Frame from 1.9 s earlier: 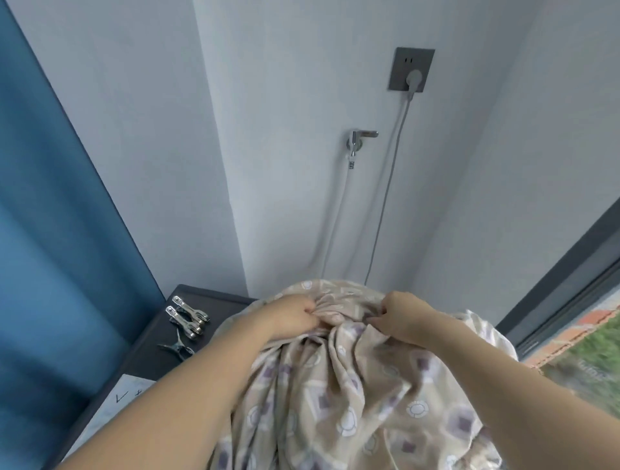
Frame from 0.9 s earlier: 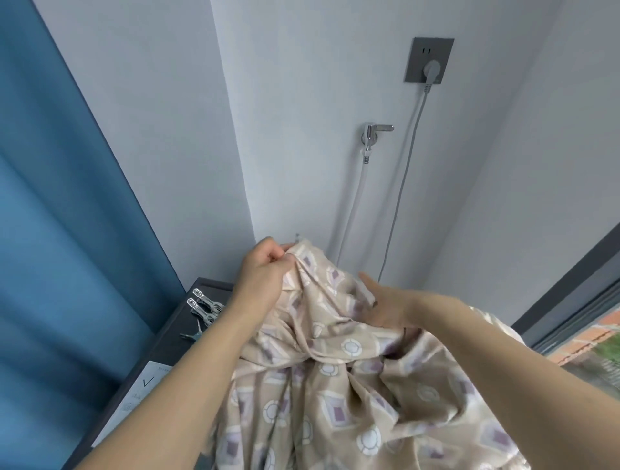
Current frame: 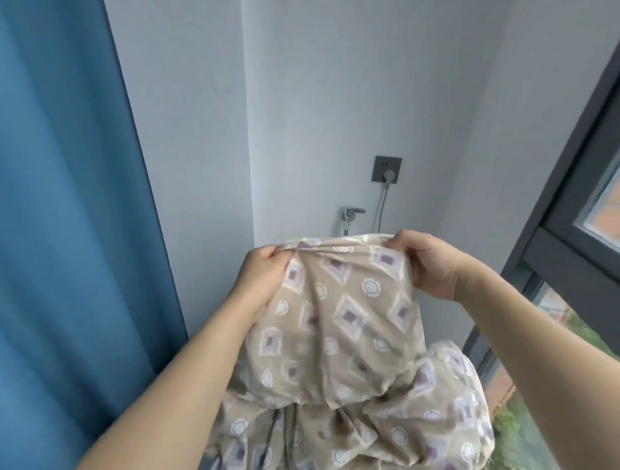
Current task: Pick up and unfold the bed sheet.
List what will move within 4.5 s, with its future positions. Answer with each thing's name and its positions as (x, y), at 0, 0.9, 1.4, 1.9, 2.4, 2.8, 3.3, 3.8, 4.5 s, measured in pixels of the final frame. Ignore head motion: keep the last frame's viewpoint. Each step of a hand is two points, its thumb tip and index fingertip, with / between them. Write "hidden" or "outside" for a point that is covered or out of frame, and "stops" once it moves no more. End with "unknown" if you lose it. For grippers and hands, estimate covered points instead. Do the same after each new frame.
beige patterned bed sheet: (344, 368) (359, 436) (346, 431) outside hidden hidden hidden hidden hidden
left hand: (300, 246)/(293, 268) (290, 376)/(284, 350) (294, 324)/(289, 298) (276, 234)/(274, 217) unknown
right hand: (384, 243)/(364, 249) (385, 285)/(394, 287) (377, 288)/(384, 287) (344, 324)/(357, 304) unknown

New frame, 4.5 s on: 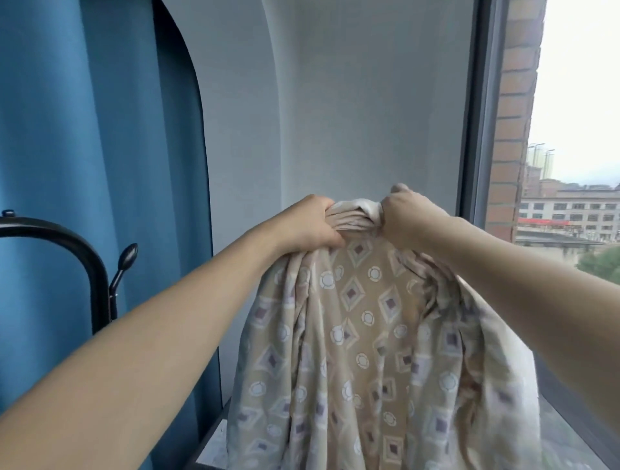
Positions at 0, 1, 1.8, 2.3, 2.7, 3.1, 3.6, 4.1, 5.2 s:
beige patterned bed sheet: (373, 349) (380, 262) (368, 337) (333, 375) (330, 378) (346, 415) (312, 380) outside outside
left hand: (342, 244)/(339, 232) (288, 102)/(284, 104) (299, 195)/(309, 197) (288, 247)/(298, 245) (303, 305)/(297, 294) (274, 403)/(269, 386) (220, 231)/(205, 195) outside/(128, 427) (169, 399)/(173, 354)
right hand: (394, 218)/(388, 221) (352, 130)/(371, 99) (357, 233)/(365, 236) (335, 308)/(339, 295) (342, 255)/(334, 251) (360, 264)/(359, 267) (393, 191)/(424, 112) outside outside

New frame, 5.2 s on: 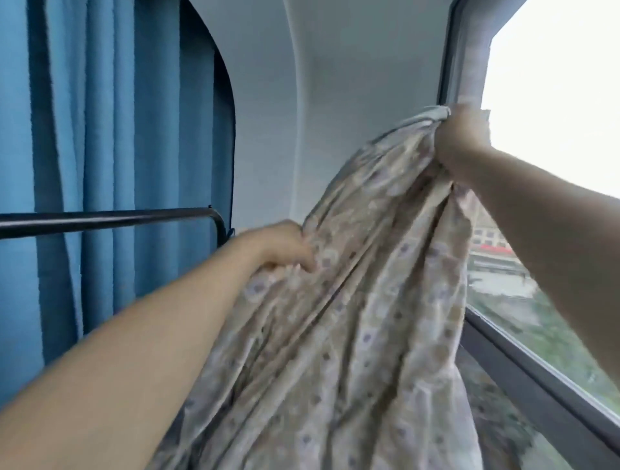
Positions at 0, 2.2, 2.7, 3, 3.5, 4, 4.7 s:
beige patterned bed sheet: (354, 320) (379, 301) (323, 344) (358, 297) (354, 393) (370, 359) (351, 400)
left hand: (314, 268)/(307, 260) (291, 152)/(283, 139) (337, 252)/(321, 260) (280, 234)/(266, 237) (298, 251)/(296, 258) (293, 302)/(296, 298) (291, 344)/(287, 333)
right hand: (448, 128)/(433, 135) (416, 203)/(420, 202) (393, 237)/(391, 237) unknown

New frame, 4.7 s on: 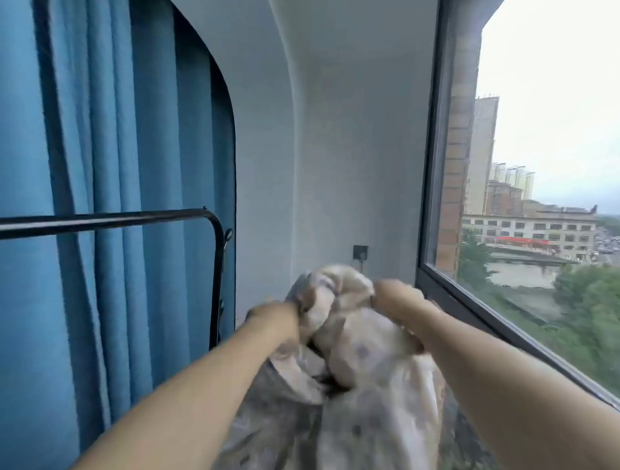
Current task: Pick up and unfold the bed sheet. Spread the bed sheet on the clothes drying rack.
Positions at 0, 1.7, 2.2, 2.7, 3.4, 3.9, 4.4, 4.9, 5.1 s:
beige patterned bed sheet: (344, 383) (253, 338) (238, 326) (206, 327) (206, 395) (219, 416) (255, 392) (273, 385) (246, 393)
left hand: (285, 332)/(281, 323) (211, 240)/(209, 236) (175, 214)/(185, 217) (60, 123)/(58, 101) outside (138, 294)/(169, 269) (190, 279)/(199, 259) (249, 296)/(243, 286) (169, 270)/(170, 265)

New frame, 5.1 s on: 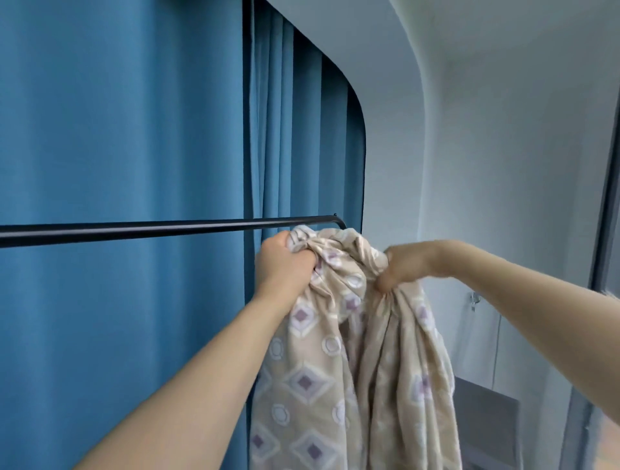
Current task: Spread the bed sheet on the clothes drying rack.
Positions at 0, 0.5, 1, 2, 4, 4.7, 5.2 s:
beige patterned bed sheet: (354, 359) (374, 321) (393, 366) (377, 337) (349, 375) (280, 314) (180, 260)
left hand: (308, 259)/(309, 256) (329, 247)/(329, 240) (356, 273)/(351, 237) (321, 240)/(322, 219) (331, 345)/(321, 356) (75, 72)/(51, 38) (52, 132)/(94, 48)
right hand: (378, 301)/(370, 291) (448, 197)/(446, 197) (425, 241)/(428, 250) (381, 210)/(379, 212) (430, 224)/(443, 224) (344, 190)/(335, 176) (208, 93)/(209, 71)

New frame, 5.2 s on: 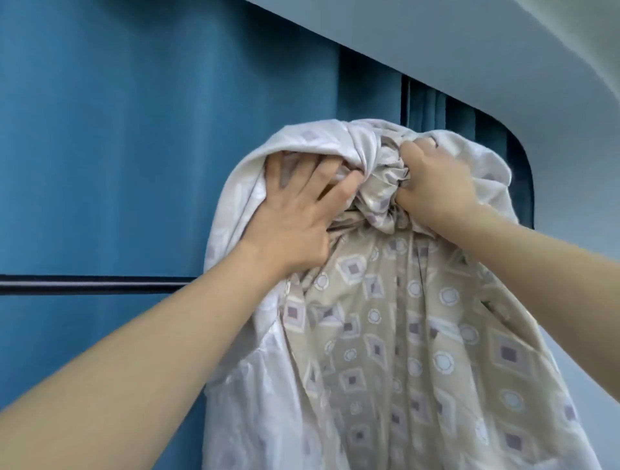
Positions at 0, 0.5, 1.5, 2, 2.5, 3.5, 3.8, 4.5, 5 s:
beige patterned bed sheet: (383, 315) (219, 289) outside outside outside outside (113, 305) (360, 321) (410, 344)
left hand: (323, 225)/(349, 172) (152, 174)/(171, 122) outside outside outside outside (87, 122)/(96, 126) (331, 232)/(317, 232) (430, 283)/(420, 286)
right hand: (405, 183)/(408, 167) (256, 175)/(261, 154) (31, 101)/(51, 78) outside outside outside/(23, 185) (127, 179)/(159, 168) (399, 256)/(404, 252) (450, 254)/(457, 253)

